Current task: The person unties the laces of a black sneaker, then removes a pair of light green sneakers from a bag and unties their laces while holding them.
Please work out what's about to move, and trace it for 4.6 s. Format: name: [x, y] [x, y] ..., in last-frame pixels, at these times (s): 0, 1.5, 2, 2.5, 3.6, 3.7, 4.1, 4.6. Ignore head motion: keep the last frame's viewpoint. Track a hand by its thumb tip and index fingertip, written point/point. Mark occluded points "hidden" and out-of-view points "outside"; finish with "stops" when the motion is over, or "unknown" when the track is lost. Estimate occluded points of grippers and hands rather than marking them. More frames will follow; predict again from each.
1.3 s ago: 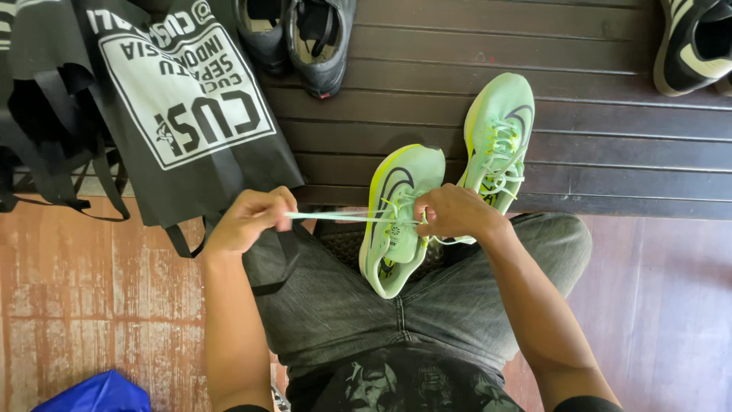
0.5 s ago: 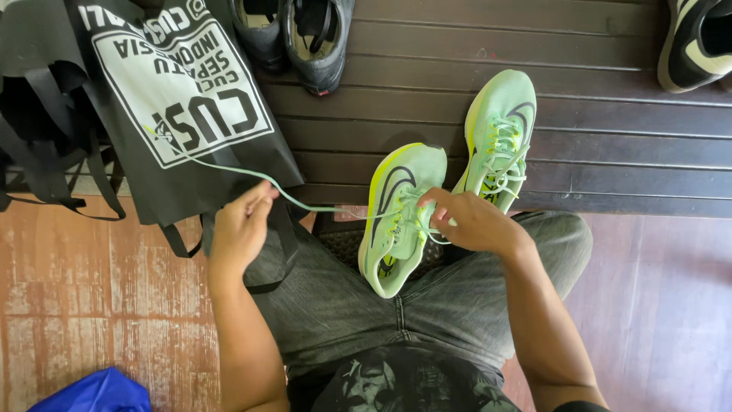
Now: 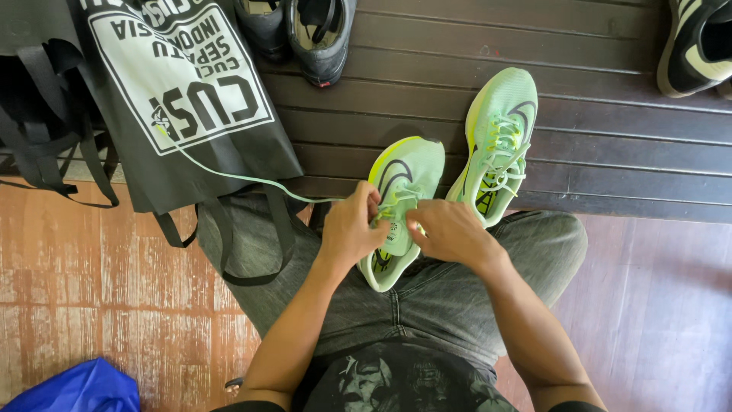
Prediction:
light green shoelace: [315, 200] [324, 200] [366, 197] [431, 145] [429, 162] [432, 163] [432, 171] [450, 161]
left hand: [381, 224]/[376, 203] [382, 225]/[376, 190] [383, 226]/[376, 187] [385, 225]/[375, 180] [385, 228]/[380, 186] [387, 227]/[382, 185] [389, 226]/[388, 181] [392, 226]/[396, 176]
right hand: [414, 232]/[417, 229] [404, 180]/[403, 189] [402, 185]/[403, 189] [426, 182]/[418, 161] [432, 156]/[426, 168] [420, 190]/[421, 192] [405, 204]/[418, 205] [497, 108]/[487, 132]

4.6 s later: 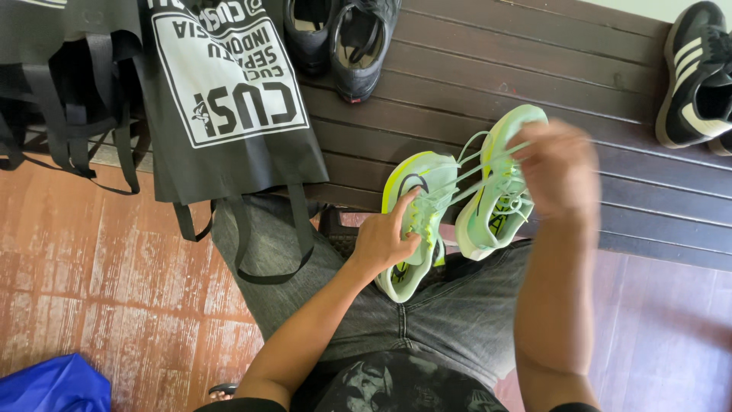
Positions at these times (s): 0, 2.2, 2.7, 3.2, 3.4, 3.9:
light green sneaker: [416, 223] [419, 226] [420, 216] [422, 208] [416, 209] [414, 212]
light green shoelace: [471, 181] hidden hidden [426, 182] [426, 182] [433, 191]
left hand: [408, 238]/[416, 192] [437, 236]/[432, 189] [449, 165]/[444, 177] [388, 171]/[361, 118] [424, 204]/[406, 168] [410, 206]/[408, 175]

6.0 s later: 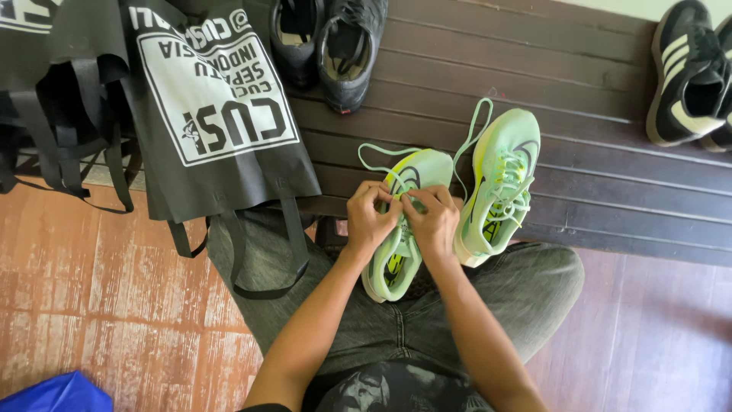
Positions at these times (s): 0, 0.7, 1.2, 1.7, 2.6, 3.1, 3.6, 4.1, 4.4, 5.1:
light green sneaker: [403, 224] [405, 226] [405, 225] [410, 224] [422, 220] [422, 220] [422, 220] [422, 220] [422, 220] [421, 227]
light green shoelace: [400, 192] [407, 194] [407, 184] [446, 134] [480, 286] [369, 274] [500, 302] [432, 291] [449, 316] [415, 301]
left hand: [396, 198]/[392, 201] [394, 200]/[396, 200] [410, 211]/[396, 201] [422, 231]/[399, 201] [403, 321]/[388, 334] [224, 255]/[229, 271] [494, 350]/[485, 323] [445, 327]/[433, 323] [411, 277]/[412, 259] [431, 238]/[423, 241]
right hand: [403, 195]/[409, 195] [403, 201]/[417, 210] [408, 190]/[416, 191] [461, 123]/[460, 124] [721, 308]/[715, 317] [486, 284]/[481, 294] [510, 304]/[493, 321] [410, 377]/[402, 294] [441, 321]/[432, 325] [404, 266]/[411, 232]

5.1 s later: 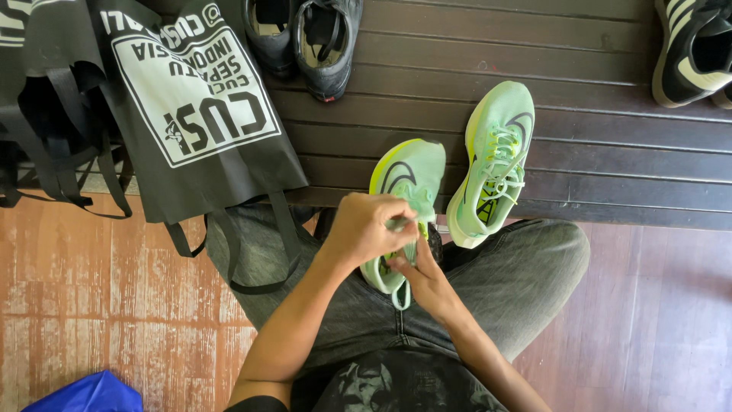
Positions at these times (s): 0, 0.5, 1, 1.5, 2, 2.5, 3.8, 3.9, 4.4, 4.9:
light green sneaker: [403, 213] [396, 216] [396, 213] [623, 62] [650, 33] [640, 27] stops
light green sneaker: [493, 164] [493, 164] [493, 164] [493, 164] [493, 164] [505, 163] [429, 171] stops
light green shoelace: [501, 168] [501, 168] [501, 168] [501, 168] [501, 168] [501, 168] [424, 190] [425, 190] [426, 202] [429, 188]
left hand: [416, 223]/[408, 227] [394, 242]/[378, 225] [373, 249]/[367, 214] [350, 236]/[350, 221] [351, 234]/[351, 221] [379, 208]/[380, 192] [411, 220]/[397, 184] [412, 211]/[412, 186] [420, 188]/[418, 195] [425, 202]/[417, 199]
right hand: [392, 254]/[399, 218] [391, 270]/[386, 242] [394, 293]/[407, 286] [591, 196]/[621, 170] [612, 96]/[646, 88] [508, 203]/[537, 147] [434, 214]/[441, 212] [431, 217]/[437, 211] [427, 279]/[440, 277] [465, 218]/[478, 217]

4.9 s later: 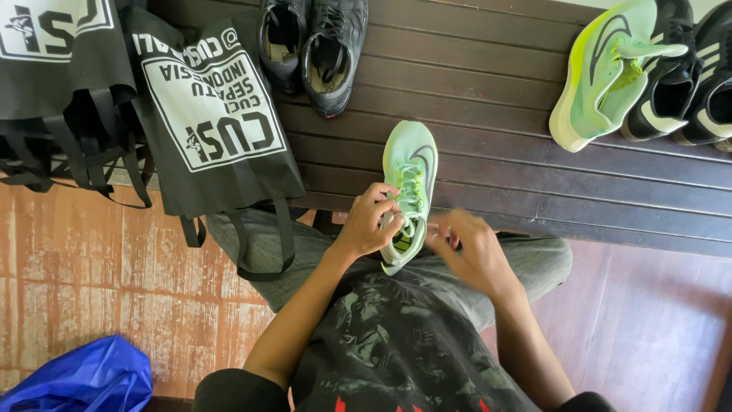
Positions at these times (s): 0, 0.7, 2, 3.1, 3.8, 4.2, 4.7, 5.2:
light green shoelace: [407, 206] [391, 203] [392, 189] [395, 196] [411, 217] [412, 209] [398, 184] [413, 186]
left hand: [402, 218]/[396, 215] [340, 176]/[340, 160] [384, 219]/[383, 210] [384, 218]/[375, 213] [386, 221]/[382, 213] [406, 198]/[402, 206] [363, 153]/[362, 180] [394, 188]/[384, 184]
right hand: [428, 241]/[439, 240] [425, 286]/[420, 277] [388, 212]/[394, 211] [406, 214]/[409, 223] [475, 249]/[493, 270] [428, 226]/[434, 229] [422, 217]/[429, 206] [424, 219]/[437, 215]

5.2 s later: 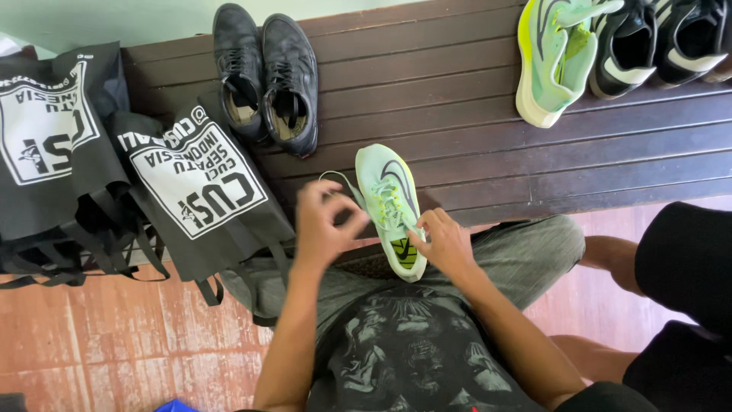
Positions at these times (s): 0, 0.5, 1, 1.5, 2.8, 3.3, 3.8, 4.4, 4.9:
light green shoelace: [383, 208] [390, 211] [391, 213] [391, 213] [351, 236] [391, 213] [422, 207] [414, 187] [377, 225]
left hand: [364, 215]/[353, 213] [405, 224]/[404, 226] [398, 225]/[396, 228] [400, 229]/[396, 231] [287, 234]/[264, 268] [389, 247]/[370, 229] [377, 237]/[371, 221] [380, 236]/[377, 220] [380, 233]/[369, 218]
right hand: [409, 234]/[421, 227] [412, 229]/[411, 226] [411, 234]/[415, 234] [407, 234]/[414, 235] [417, 237]/[422, 238] [402, 220]/[404, 218] [493, 172]/[509, 194] [453, 141]/[455, 157] [390, 239]/[390, 213]

